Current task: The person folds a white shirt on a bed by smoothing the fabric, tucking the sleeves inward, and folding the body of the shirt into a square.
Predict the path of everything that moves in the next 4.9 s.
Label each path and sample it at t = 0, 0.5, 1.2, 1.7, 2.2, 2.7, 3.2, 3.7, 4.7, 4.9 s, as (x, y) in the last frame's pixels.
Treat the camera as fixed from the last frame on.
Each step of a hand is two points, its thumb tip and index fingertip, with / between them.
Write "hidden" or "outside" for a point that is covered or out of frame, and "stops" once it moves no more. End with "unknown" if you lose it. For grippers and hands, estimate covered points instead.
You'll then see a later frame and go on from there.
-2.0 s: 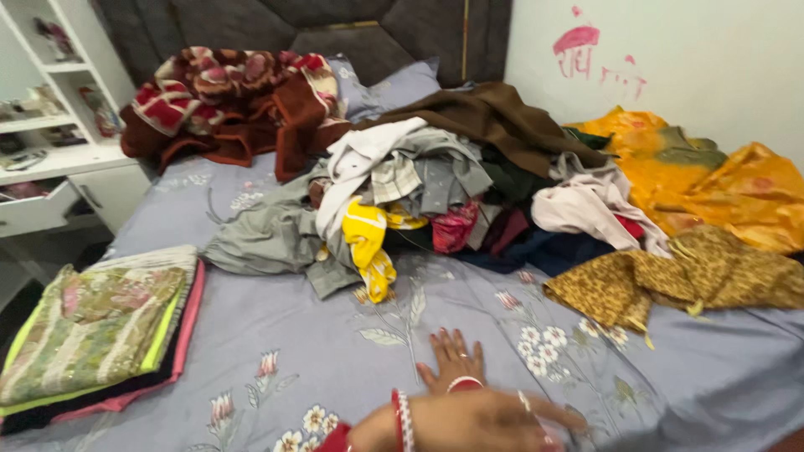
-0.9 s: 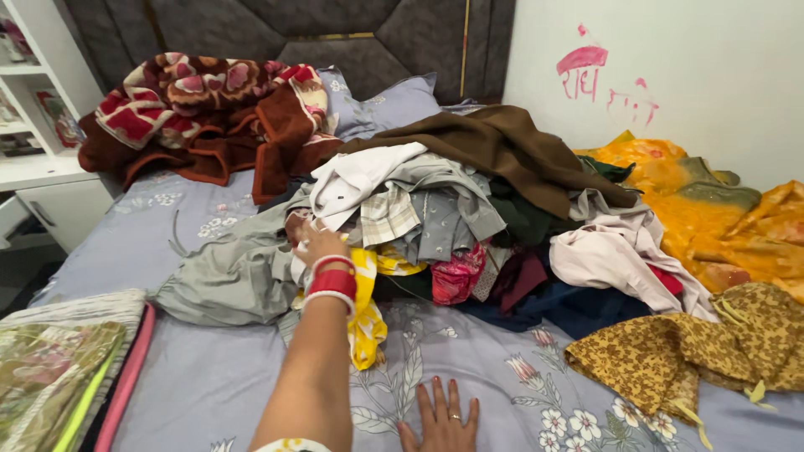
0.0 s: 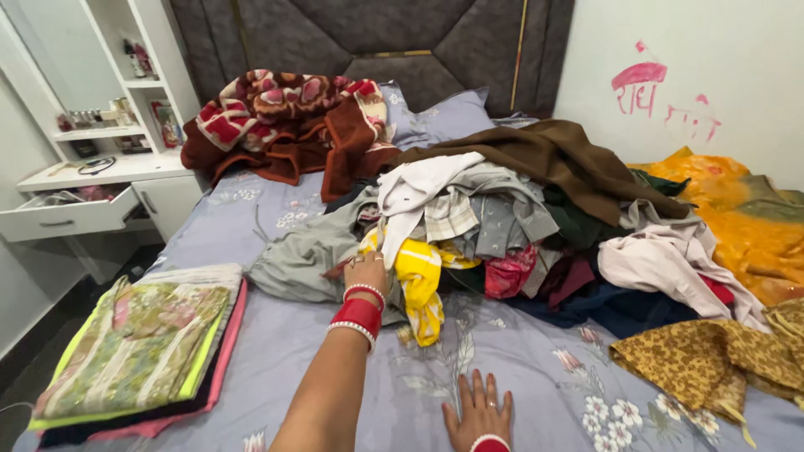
white collared shirt: (412, 192) (412, 173) (425, 274) (463, 357) (409, 397) outside outside outside (493, 442) outside
left hand: (383, 272)/(378, 259) (390, 229)/(383, 233) (411, 392)/(412, 387) outside (379, 316)/(371, 308) (280, 338)/(312, 327) (144, 343)/(60, 220) (153, 285)/(84, 221) (283, 192)/(283, 198) (338, 298)/(324, 286)
right hand: (447, 407)/(464, 376) (436, 395)/(453, 360) (465, 368)/(462, 362) (473, 298)/(472, 289) outside/(360, 421) (435, 363)/(476, 296) (424, 224)/(416, 219) (554, 52)/(541, 27) (668, 208)/(682, 207) (655, 257)/(685, 252)

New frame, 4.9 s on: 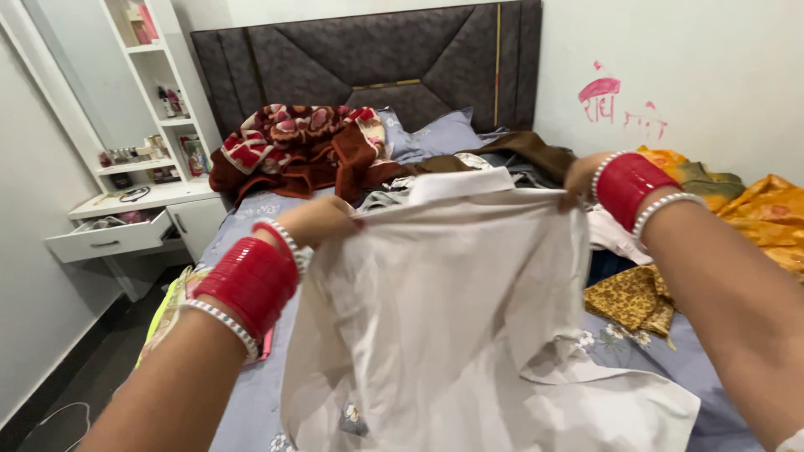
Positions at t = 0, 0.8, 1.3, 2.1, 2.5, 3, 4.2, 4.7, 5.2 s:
white collared shirt: (452, 320) (376, 347) (417, 388) (416, 378) (408, 343) (395, 328) (404, 370) (402, 389) (406, 377)
yellow garment with white pattern: (384, 237) (384, 237) (384, 237) (384, 237) (399, 233) (410, 237) stops
left hand: (361, 225)/(350, 225) (289, 321)/(298, 328) (290, 400)/(269, 369) (397, 349)/(368, 335) (386, 328)/(363, 317) (380, 330)/(364, 318) (369, 326)/(350, 313) (335, 324)/(328, 318) (277, 282)/(270, 285)
right hand: (559, 206)/(579, 202) (324, 222)/(333, 219) (427, 402)/(421, 372) (391, 294)/(396, 259) (376, 290)/(399, 264) (416, 289)/(430, 274) (454, 365)/(457, 321) (468, 356)/(459, 330) (508, 279)/(508, 274)

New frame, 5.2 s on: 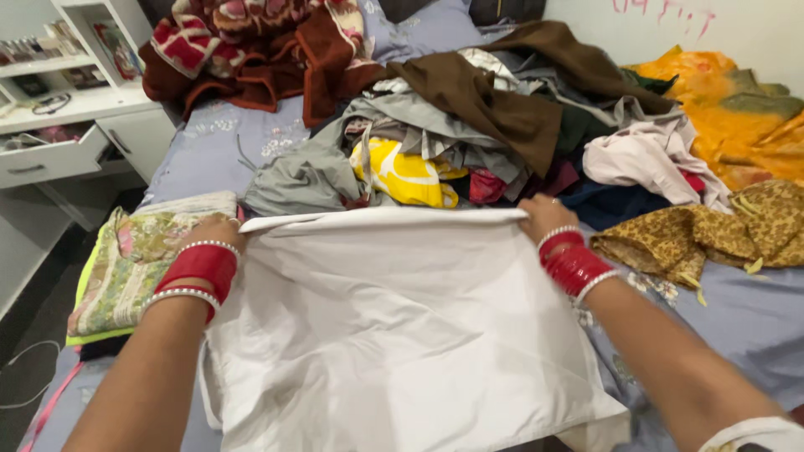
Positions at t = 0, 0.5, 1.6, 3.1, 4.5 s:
white collared shirt: (402, 333) (412, 299) (400, 322) (417, 321) (395, 323)
left hand: (243, 227)/(236, 230) (266, 205)/(261, 202) (441, 438)/(429, 370) (386, 361)/(373, 334) (459, 310)/(434, 274)
right hand: (522, 219)/(522, 213) (511, 170)/(508, 169) (460, 414)/(435, 359) (394, 384)/(392, 342) (471, 311)/(459, 296)

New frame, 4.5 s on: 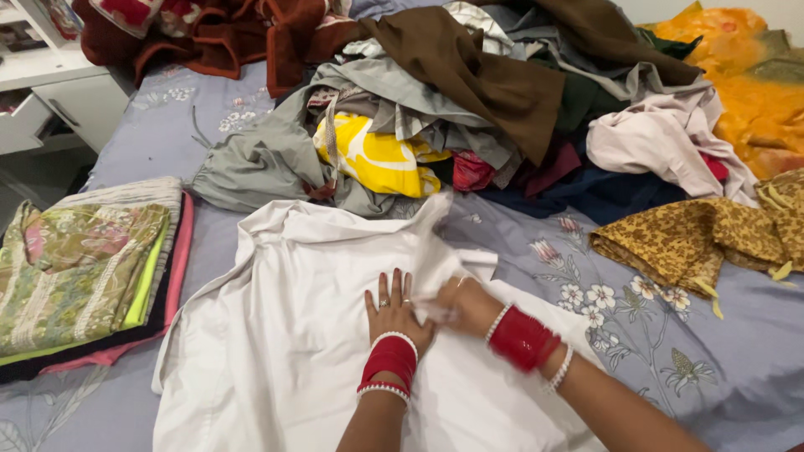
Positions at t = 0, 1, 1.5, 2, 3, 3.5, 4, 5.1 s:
white collared shirt: (364, 333) (353, 306) (350, 316) (359, 331) (382, 330) stops
left hand: (437, 320)/(410, 277) (436, 303)/(403, 279) (436, 301)/(403, 276) (428, 302)/(403, 272) stops
right hand: (452, 316)/(440, 298) (471, 116)/(463, 117) (356, 109)/(358, 68) (430, 301)/(428, 278) (516, 261)/(535, 235) (522, 218)/(527, 223) (509, 229)/(523, 215) (406, 305)/(411, 265)

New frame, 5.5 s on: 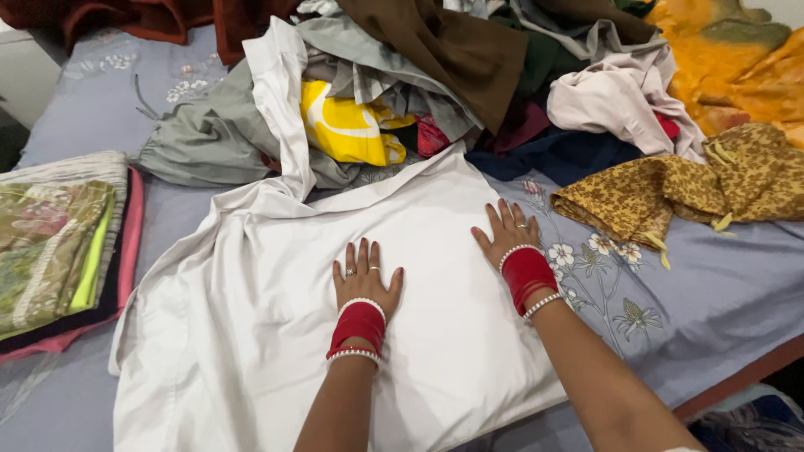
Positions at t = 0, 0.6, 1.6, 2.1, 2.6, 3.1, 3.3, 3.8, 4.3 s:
white collared shirt: (345, 308) (353, 323) (344, 314) (348, 311) (350, 310) (351, 308) (349, 309) (341, 320) (336, 316)
left hand: (399, 270)/(372, 242) (489, 329)/(457, 283) (496, 310)/(463, 266) (503, 311)/(465, 266) (501, 311)/(465, 267) (498, 311)/(465, 267) (496, 312)/(464, 268) (490, 314)/(462, 273) (489, 337)/(460, 289)
right hand: (475, 230)/(491, 204) (509, 250)/(504, 245) (505, 269)/(493, 269) (518, 243)/(508, 235) (522, 241)/(529, 234) (534, 243)/(532, 233) (525, 251)/(535, 232) (535, 297)/(552, 280) (515, 293)/(534, 249)

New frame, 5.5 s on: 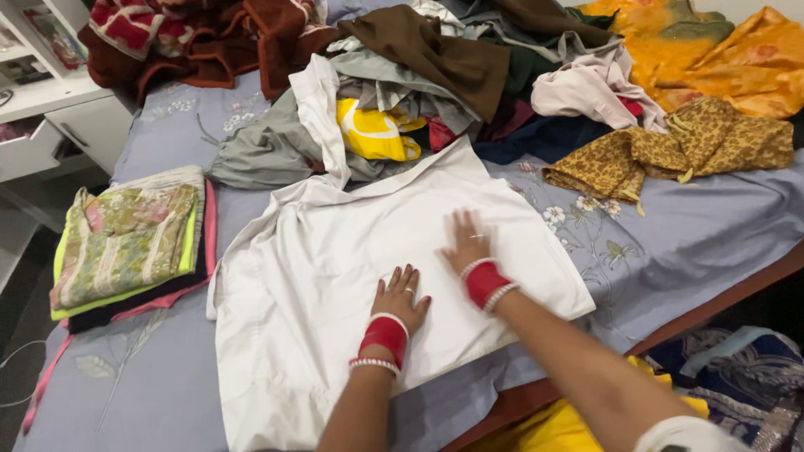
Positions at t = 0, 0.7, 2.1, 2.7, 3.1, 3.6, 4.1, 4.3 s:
white collared shirt: (383, 276) (418, 279) (402, 281) (402, 282) (410, 283) (394, 285) (392, 278) (398, 278)
left hand: (425, 301)/(414, 276) (254, 335)/(242, 344) (189, 308)/(185, 318) (356, 305)/(335, 284) (278, 345)/(240, 329) (403, 409)/(373, 357) (339, 398)/(336, 344) (236, 412)/(240, 386)
right hand: (443, 253)/(452, 220) (356, 316)/(355, 280) (341, 316)/(340, 275) (352, 308)/(342, 277) (349, 315)/(349, 282) (358, 311)/(357, 286) (360, 320)/(360, 291) (363, 319)/(362, 290)

